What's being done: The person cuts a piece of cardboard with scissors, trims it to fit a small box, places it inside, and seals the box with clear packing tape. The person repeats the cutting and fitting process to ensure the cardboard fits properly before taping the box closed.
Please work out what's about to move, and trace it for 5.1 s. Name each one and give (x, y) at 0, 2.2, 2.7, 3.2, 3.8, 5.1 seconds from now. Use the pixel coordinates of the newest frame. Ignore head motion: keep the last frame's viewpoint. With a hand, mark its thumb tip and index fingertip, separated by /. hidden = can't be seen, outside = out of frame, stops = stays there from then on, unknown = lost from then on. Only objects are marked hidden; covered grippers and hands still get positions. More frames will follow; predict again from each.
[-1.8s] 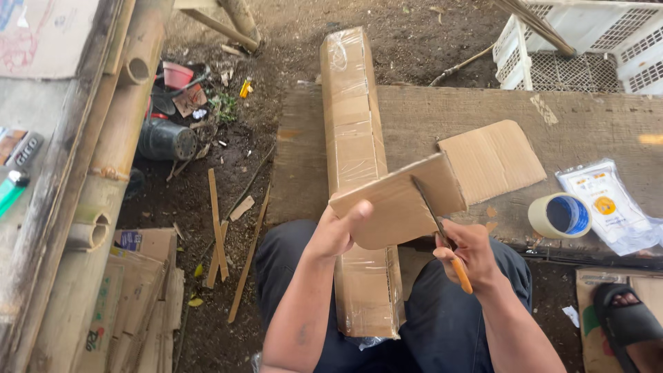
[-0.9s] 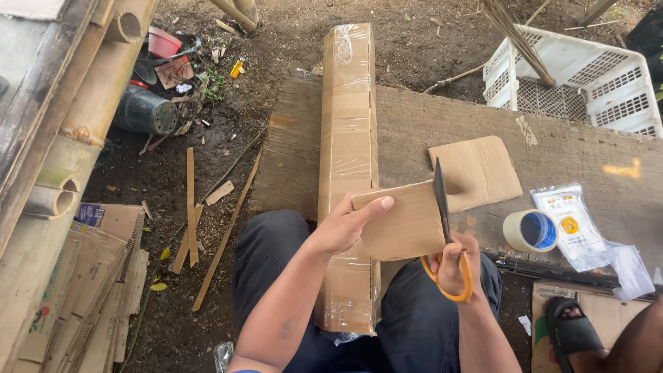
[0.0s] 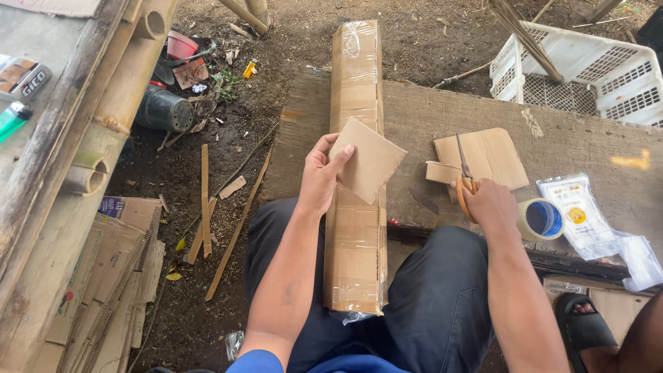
small cut cardboard piece: (366, 160) hidden outside (604, 316) (617, 359) (508, 172)
orange-handled scissors: (466, 178) hidden hidden hidden (497, 206) (497, 206)
long taped cardboard box: (356, 176) outside (485, 307) (442, 303) (450, 293) (448, 334)

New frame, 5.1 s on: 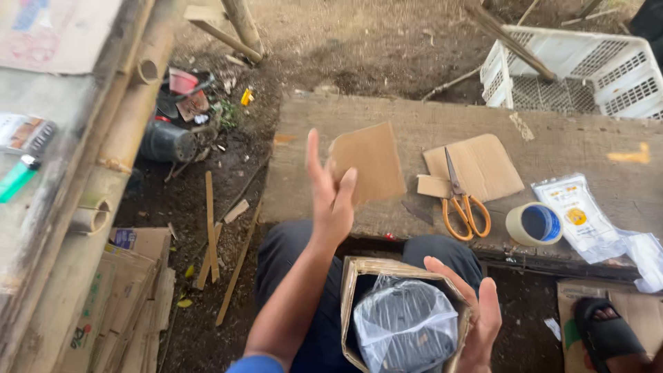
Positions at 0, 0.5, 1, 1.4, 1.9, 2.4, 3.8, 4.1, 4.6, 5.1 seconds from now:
small cut cardboard piece: (368, 164) (323, 292) (331, 252) (338, 216) (299, 228) (314, 291) (314, 250) (304, 245) (323, 119) (342, 154)
long taped cardboard box: (404, 319) (366, 328) (368, 326) (377, 315) (357, 277) (348, 324) (353, 295) (353, 297) (367, 270) (367, 270)
left hand: (353, 169)/(346, 142) (319, 332)/(285, 305) (365, 296)/(314, 290) (317, 288)/(334, 208) (279, 325)/(302, 221) outside/(301, 313) (320, 351)/(295, 268) (317, 345)/(296, 259) (311, 136)/(300, 109) (315, 139)/(322, 109)
right hand: (490, 278)/(430, 260) outside/(436, 307) outside/(438, 291) outside/(444, 277) (322, 362)/(411, 256) outside/(389, 329) (321, 369)/(393, 288) (326, 361)/(389, 276) (416, 198)/(423, 178) (423, 181)/(444, 160)

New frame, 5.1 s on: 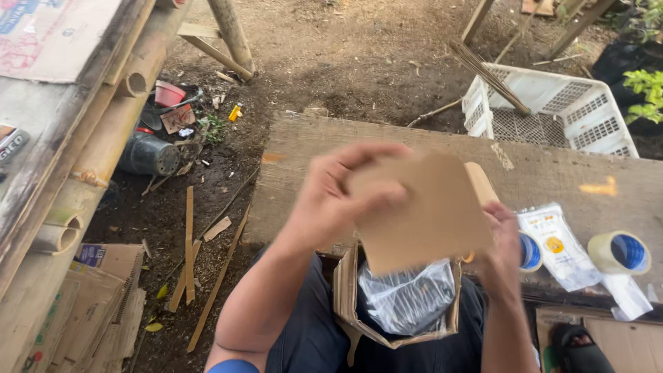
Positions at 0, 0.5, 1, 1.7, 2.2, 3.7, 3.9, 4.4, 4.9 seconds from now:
small cut cardboard piece: (420, 212) (406, 334) outside outside (336, 176) (335, 140) (334, 146) (330, 149) (326, 150)
orange-handled scissors: (468, 255) (468, 255) (468, 255) (468, 255) (435, 234) (380, 187) (374, 194) (371, 200) (365, 199)
long taped cardboard box: (400, 295) outside outside outside (372, 299) stops
left hand: (388, 193)/(392, 157) (379, 290)/(396, 255) outside/(399, 344) outside (352, 217)/(296, 133) (343, 152)/(345, 146) (341, 160)/(344, 153) (336, 166)/(339, 154) (333, 167)/(337, 156)
right hand: (475, 231)/(491, 206) outside/(465, 313) outside/(440, 364) outside/(466, 358) (437, 235)/(456, 218) (376, 196)/(373, 202) (369, 207)/(369, 207) (361, 207)/(367, 208) (356, 204)/(370, 214)

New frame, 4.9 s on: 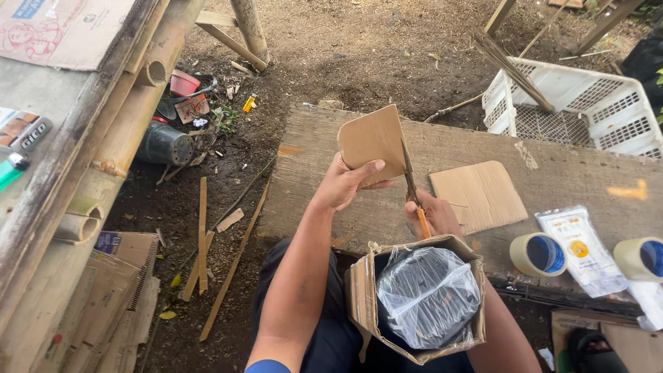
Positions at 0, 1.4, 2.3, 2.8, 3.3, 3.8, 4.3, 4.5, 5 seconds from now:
small cut cardboard piece: (373, 144) (385, 165) (403, 185) (410, 316) (425, 333) outside outside outside outside
orange-handled scissors: (414, 197) (419, 199) (431, 217) (433, 217) (431, 241) stops
long taped cardboard box: (420, 298) (420, 298) (420, 298) (420, 298) (396, 329) outside outside outside outside
left hand: (380, 162)/(383, 150) (391, 171)/(393, 171) (406, 184)/(396, 171) (397, 288)/(426, 256) outside/(412, 291) outside outside outside outside
right hand: (405, 201)/(415, 212) (403, 196)/(411, 216) (413, 211)/(418, 221) (437, 226)/(446, 221) outside/(474, 272) outside outside outside outside

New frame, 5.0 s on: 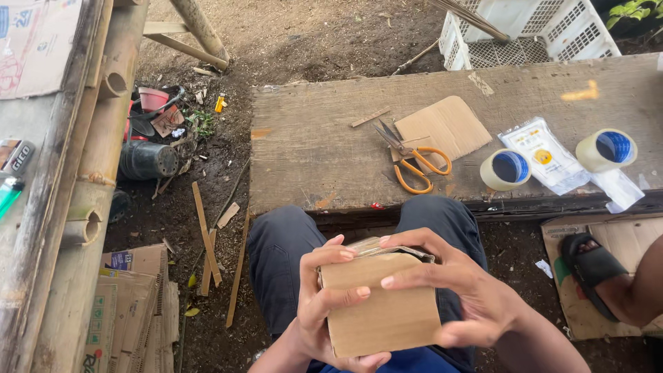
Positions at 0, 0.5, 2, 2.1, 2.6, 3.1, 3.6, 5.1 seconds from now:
small cut cardboard piece: (380, 304) (388, 294) (331, 99) (333, 100) (335, 99) (331, 100) (326, 105) (331, 125)
orange-handled scissors: (405, 154) (405, 154) (368, 115) (371, 116) (372, 117) (370, 119) (376, 119) (378, 123)
long taped cardboard box: (380, 295) (390, 291) (394, 242) stops
left hand: (385, 354)/(364, 292) (388, 350)/(372, 280) (328, 106)/(318, 95) (332, 107)/(322, 96) (334, 107)/(323, 97) (331, 107)/(320, 96) (323, 105)/(304, 93) (330, 116)/(330, 103)
right hand: (433, 351)/(392, 276) (425, 365)/(406, 267) (360, 117)/(364, 132) (365, 116)/(369, 133) (368, 117)/(375, 136) (365, 119)/(372, 143) (369, 116)/(374, 138) (363, 118)/(372, 136)

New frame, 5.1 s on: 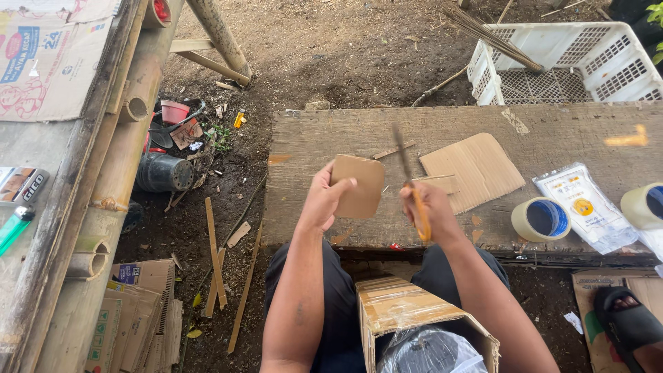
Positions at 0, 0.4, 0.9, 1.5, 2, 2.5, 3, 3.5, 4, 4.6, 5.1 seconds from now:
small cut cardboard piece: (357, 186) (366, 189) (352, 193) (351, 196) (377, 220) outside outside outside outside outside outside
orange-handled scissors: (411, 186) (423, 178) (405, 201) (398, 201) (453, 184) (460, 217) stops
long taped cardboard box: (423, 329) (423, 329) (423, 329) (423, 329) (423, 329) (423, 329) outside (414, 367) (439, 364) outside outside
left hand: (358, 177)/(358, 161) (369, 184)/(359, 171) (353, 179)/(354, 176) (351, 180)/(352, 177) (349, 206)/(355, 180) outside outside outside outside outside outside
right hand: (396, 184)/(404, 201) (406, 181)/(403, 192) (393, 211)/(415, 214) (387, 206)/(407, 222) (445, 199)/(460, 190) outside/(566, 348) outside outside outside outside outside

